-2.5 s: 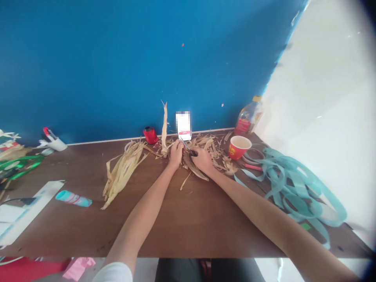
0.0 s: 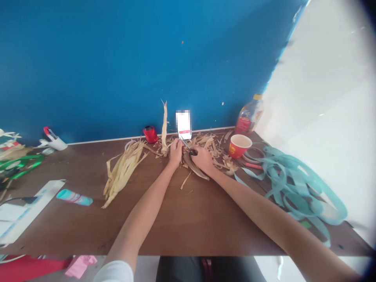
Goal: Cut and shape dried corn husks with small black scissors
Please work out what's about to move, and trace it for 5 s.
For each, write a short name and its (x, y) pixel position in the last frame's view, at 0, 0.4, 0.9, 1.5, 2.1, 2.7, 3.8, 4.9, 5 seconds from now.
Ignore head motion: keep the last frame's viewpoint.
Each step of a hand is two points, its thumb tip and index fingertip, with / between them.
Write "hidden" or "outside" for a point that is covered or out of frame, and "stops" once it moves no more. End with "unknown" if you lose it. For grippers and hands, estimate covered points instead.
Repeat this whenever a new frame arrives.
small black scissors: (190, 149) (189, 149) (189, 149) (196, 146) (190, 150) (191, 150) (197, 145) (200, 143) (200, 143)
small dried corn husk piece: (182, 145) (182, 145) (182, 145) (186, 144) (183, 145) (183, 145) (188, 145) (192, 145) (193, 145)
left hand: (181, 141)/(183, 145) (182, 141)/(183, 145) (181, 142)/(182, 147) (185, 143)/(187, 145) (182, 143)/(183, 147) (182, 142)/(183, 146) (185, 143)/(188, 145) (189, 146)/(192, 149) (189, 146)/(192, 150)
right hand: (192, 155)/(189, 150) (193, 155)/(189, 150) (194, 155)/(189, 151) (194, 151)/(191, 145) (191, 155)/(187, 150) (193, 155)/(187, 150) (194, 150)/(192, 144) (197, 148)/(198, 139) (196, 148)/(198, 138)

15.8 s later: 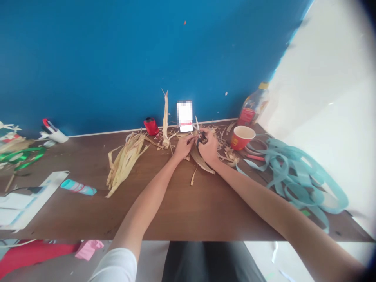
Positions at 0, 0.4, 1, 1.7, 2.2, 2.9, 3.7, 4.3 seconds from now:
left hand: (195, 139)/(199, 139) (192, 141)/(194, 145) (194, 137)/(199, 135) (195, 137)/(196, 131) (197, 140)/(197, 136) (193, 138)/(195, 140) (190, 139)/(195, 142) (192, 142)/(191, 148)

